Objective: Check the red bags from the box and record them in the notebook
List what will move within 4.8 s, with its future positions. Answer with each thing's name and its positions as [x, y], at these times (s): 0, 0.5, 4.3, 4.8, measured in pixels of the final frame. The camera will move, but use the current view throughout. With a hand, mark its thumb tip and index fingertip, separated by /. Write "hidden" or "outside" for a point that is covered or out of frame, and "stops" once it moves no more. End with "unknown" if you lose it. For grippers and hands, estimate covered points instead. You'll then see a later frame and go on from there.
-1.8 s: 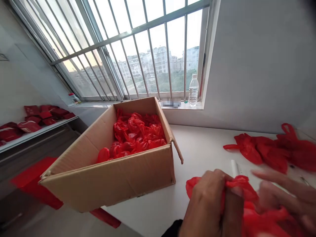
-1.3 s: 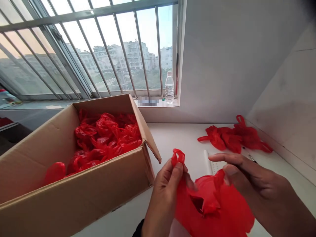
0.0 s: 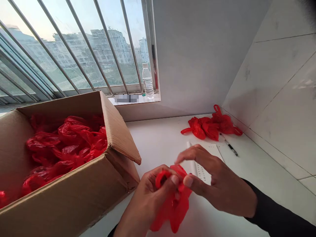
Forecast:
red plastic bag: [173, 199] [187, 204] hidden hidden
red plastic bag: [197, 128] [197, 128] [197, 124] [185, 181]
left hand: [181, 174]/[182, 187] [164, 180]/[178, 169] unknown
right hand: [182, 181]/[175, 168] [175, 181]/[172, 180] [201, 123]/[203, 123] [193, 187]/[187, 186]

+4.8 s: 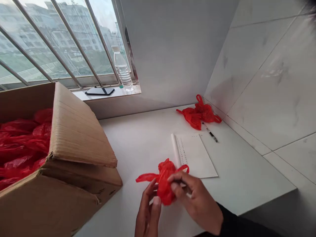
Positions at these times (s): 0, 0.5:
red plastic bag: [166, 180] [164, 193]
left hand: [157, 193]/[157, 182] [162, 199]/[161, 192]
right hand: [173, 186]/[167, 186] [175, 185]/[163, 181]

